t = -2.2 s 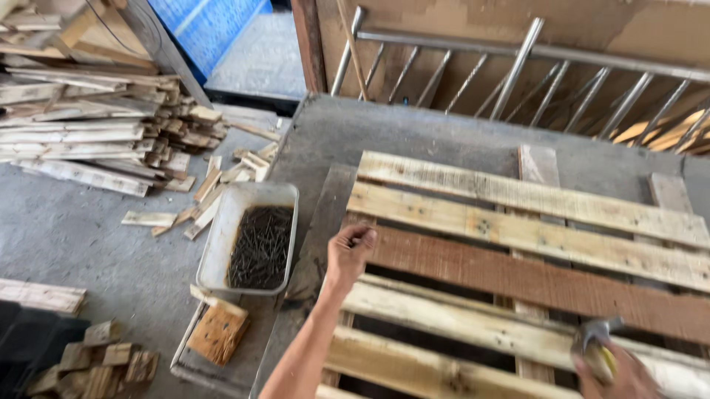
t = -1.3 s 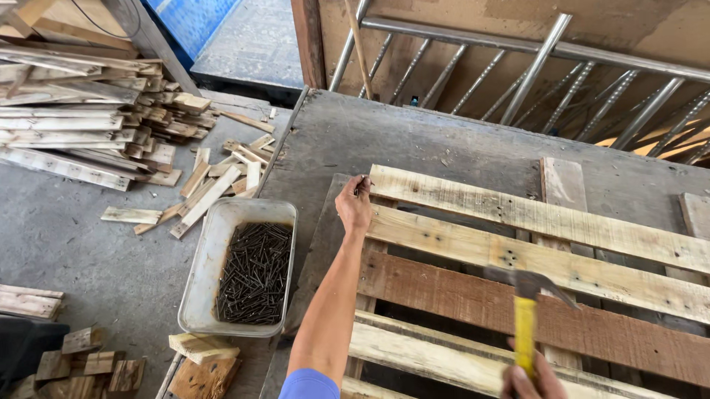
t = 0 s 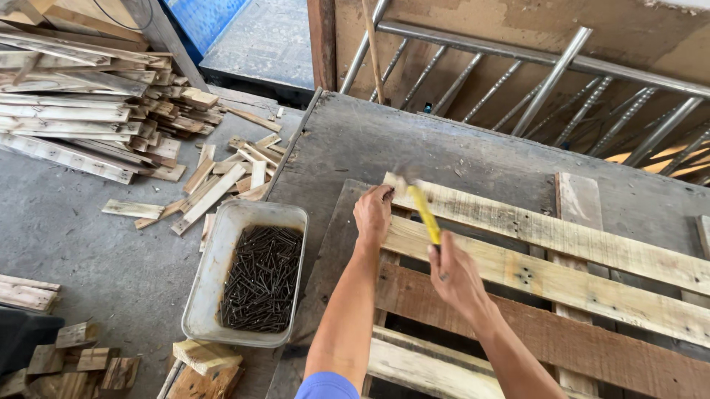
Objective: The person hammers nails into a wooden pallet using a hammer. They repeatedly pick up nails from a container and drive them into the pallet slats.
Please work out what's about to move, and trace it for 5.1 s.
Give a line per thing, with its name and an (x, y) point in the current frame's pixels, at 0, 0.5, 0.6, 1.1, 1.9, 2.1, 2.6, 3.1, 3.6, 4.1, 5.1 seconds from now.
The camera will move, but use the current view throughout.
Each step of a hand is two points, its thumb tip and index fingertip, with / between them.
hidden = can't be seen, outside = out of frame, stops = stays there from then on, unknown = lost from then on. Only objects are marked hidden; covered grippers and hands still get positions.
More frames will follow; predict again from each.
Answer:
yellow-handled claw hammer: (427, 219) (554, 206) (533, 216) (639, 294) (524, 196) (663, 286) (592, 246) (479, 214) (445, 240) stops
handful of dark nails: hidden hidden hidden hidden hidden hidden hidden hidden (348, 228) (374, 199) (381, 206)
left hand: (390, 190)/(390, 186) (377, 215)/(372, 222) (377, 214)/(371, 221) (377, 221)/(373, 228) (375, 222)/(371, 228) (374, 223)/(370, 229) (374, 222)/(369, 228) (372, 222)/(367, 229) (343, 196)/(350, 204) (373, 176)/(377, 176) (389, 178)/(397, 172)
right hand: (430, 251)/(437, 244) (495, 248)/(495, 238) (467, 239)/(470, 232) (520, 258)/(519, 246) (507, 237)/(502, 229) (531, 248)/(524, 239) (494, 235)/(491, 232) (453, 244)/(459, 248) (448, 274)/(459, 273) (443, 275)/(453, 274) (445, 271)/(453, 273)

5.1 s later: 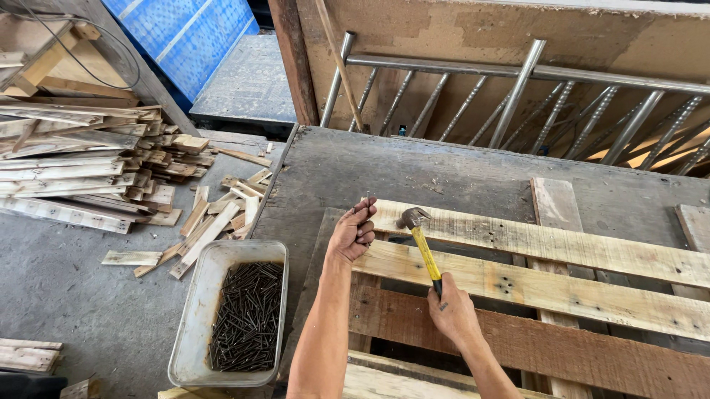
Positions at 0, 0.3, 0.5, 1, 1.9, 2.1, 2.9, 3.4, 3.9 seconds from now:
yellow-handled claw hammer: (427, 255) (427, 254) (428, 253) (435, 241) (421, 241) (602, 222) (421, 238) (414, 239) (420, 237)
handful of dark nails: (363, 232) (358, 211) hidden hidden hidden hidden hidden hidden hidden
dark nail: (368, 199) (366, 199) (374, 205) (380, 207) (382, 210) (382, 210) hidden hidden hidden
left hand: (368, 205)/(375, 199) (374, 201)/(372, 200) (377, 204)/(373, 200) (382, 206)/(380, 203) (366, 256)/(361, 237) (367, 258)/(361, 240) (370, 257)/(366, 245) stops
right hand: (432, 289)/(441, 290) (432, 288)/(441, 289) (432, 288)/(441, 289) (432, 266)/(437, 271) (418, 261)/(422, 267) (531, 256)/(515, 254) (418, 263)/(424, 261) (413, 270)/(417, 268) (418, 270)/(423, 265)

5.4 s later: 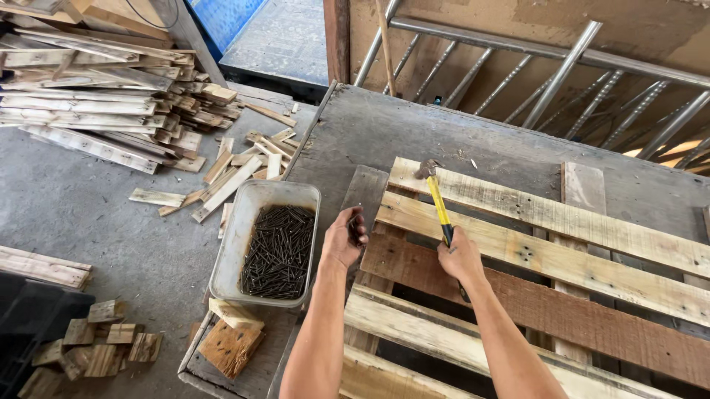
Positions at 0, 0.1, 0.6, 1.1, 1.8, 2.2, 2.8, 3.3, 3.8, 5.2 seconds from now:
yellow-handled claw hammer: (442, 213) (441, 213) (441, 211) (464, 227) (444, 242) (473, 250) (490, 220) (463, 231) (538, 252) (479, 230)
handful of dark nails: (355, 229) (360, 231) (383, 215) hidden hidden hidden hidden hidden hidden hidden
left hand: (350, 206)/(360, 206) (360, 203)/(368, 204) (394, 204)/(391, 207) (398, 208)/(395, 206) (399, 211)/(398, 210) (374, 222)/(366, 209) (371, 238)/(368, 244) (377, 235)/(372, 240) (413, 225)/(409, 210) (379, 208)/(377, 197)
right hand: (443, 244)/(450, 238) (443, 243)/(449, 238) (442, 244)/(448, 241) (463, 260)/(459, 266) (445, 276)/(450, 285) (472, 289)/(469, 291) (483, 259)/(481, 262) (472, 256)/(479, 260) (515, 292)/(499, 287) (477, 273)/(469, 272)

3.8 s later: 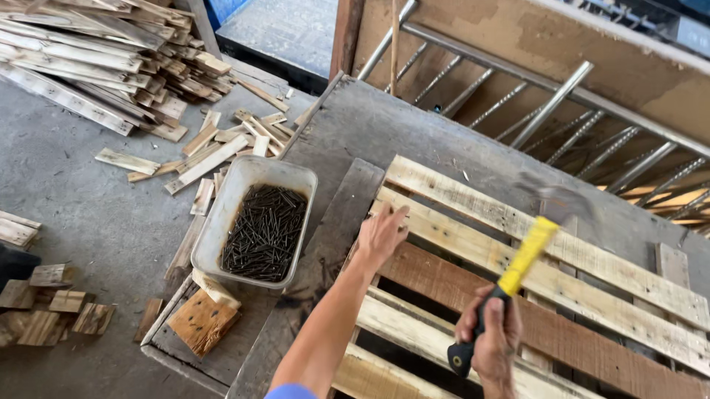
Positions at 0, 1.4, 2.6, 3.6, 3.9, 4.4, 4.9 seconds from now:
yellow-handled claw hammer: (521, 266) (468, 240) (618, 338) (468, 231) (432, 271) (426, 303) (413, 306)
handful of dark nails: hidden hidden hidden hidden (329, 247) (336, 259) (321, 275)
left hand: (402, 227)/(399, 212) (372, 206)/(370, 195) (349, 240)/(344, 236) (351, 227)/(345, 223) (325, 213)/(330, 216) (336, 233)/(343, 234) (329, 253)/(332, 259)
right hand: (495, 301)/(480, 295) (462, 279)/(453, 278) (469, 279)/(459, 276) (436, 265)/(440, 271) (429, 298)/(434, 315) (420, 330)/(425, 341) (407, 333)/(412, 349)

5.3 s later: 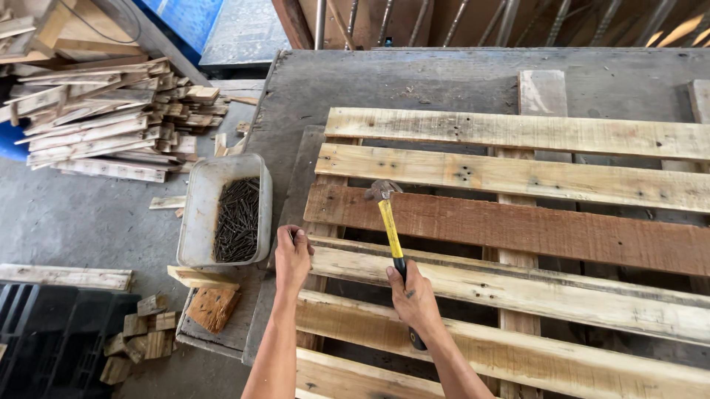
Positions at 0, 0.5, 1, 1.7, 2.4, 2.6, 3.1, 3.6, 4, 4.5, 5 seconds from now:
yellow-handled claw hammer: (394, 241) (410, 235) (477, 249) (476, 253) (443, 243) (442, 241) (423, 244) (388, 232) (388, 233) (392, 228) (372, 226)
handful of dark nails: (294, 236) (295, 249) (342, 263) (345, 256) (336, 188) (350, 186) hidden hidden hidden hidden hidden
dark nail: hidden hidden hidden hidden (345, 186) (358, 184) (358, 187) (365, 186) (363, 185) hidden hidden
left hand: (301, 230)/(300, 232) (290, 228)/(293, 228) (337, 241)/(346, 240) (351, 230)/(355, 234) (355, 190)/(355, 185) (363, 187)/(364, 182) (357, 187)/(360, 181) (364, 187)/(365, 181) (359, 186)/(361, 179) (351, 268)/(351, 267) (350, 268)/(350, 263)
right hand: (389, 267)/(400, 279) (406, 265)/(413, 278) (473, 281)/(476, 289) (468, 282)/(476, 300) (437, 270)/(455, 286) (436, 268)/(452, 289) (419, 270)/(427, 285) (379, 266)/(387, 281) (378, 264)/(386, 276) (383, 255)/(394, 264) (373, 253)/(387, 262)

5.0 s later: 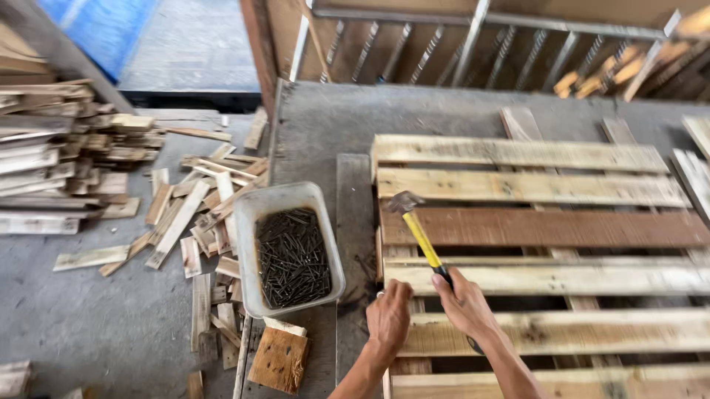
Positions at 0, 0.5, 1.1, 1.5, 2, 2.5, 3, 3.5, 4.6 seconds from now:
yellow-handled claw hammer: (428, 250) (438, 239) (491, 232) (455, 241) (461, 272) (487, 341) (476, 351) (460, 332) (451, 339)
dark nail: hidden hidden hidden hidden hidden (396, 301) (415, 277) (395, 272) (419, 275)
left hand: (406, 295)/(407, 290) (405, 295)/(407, 290) (406, 297)/(408, 290) (410, 293)/(408, 289) (373, 296)/(382, 294) (398, 307)/(401, 303) (414, 282)/(413, 273) (389, 278)/(390, 275) (422, 275)/(422, 271)
right hand: (440, 275)/(445, 283) (445, 262)/(449, 274) (484, 271)/(478, 271) (464, 269)/(470, 284) (468, 297)/(464, 310) (487, 375)/(481, 388) (473, 382)/outside (456, 361)/(462, 382) (448, 374)/(448, 391)

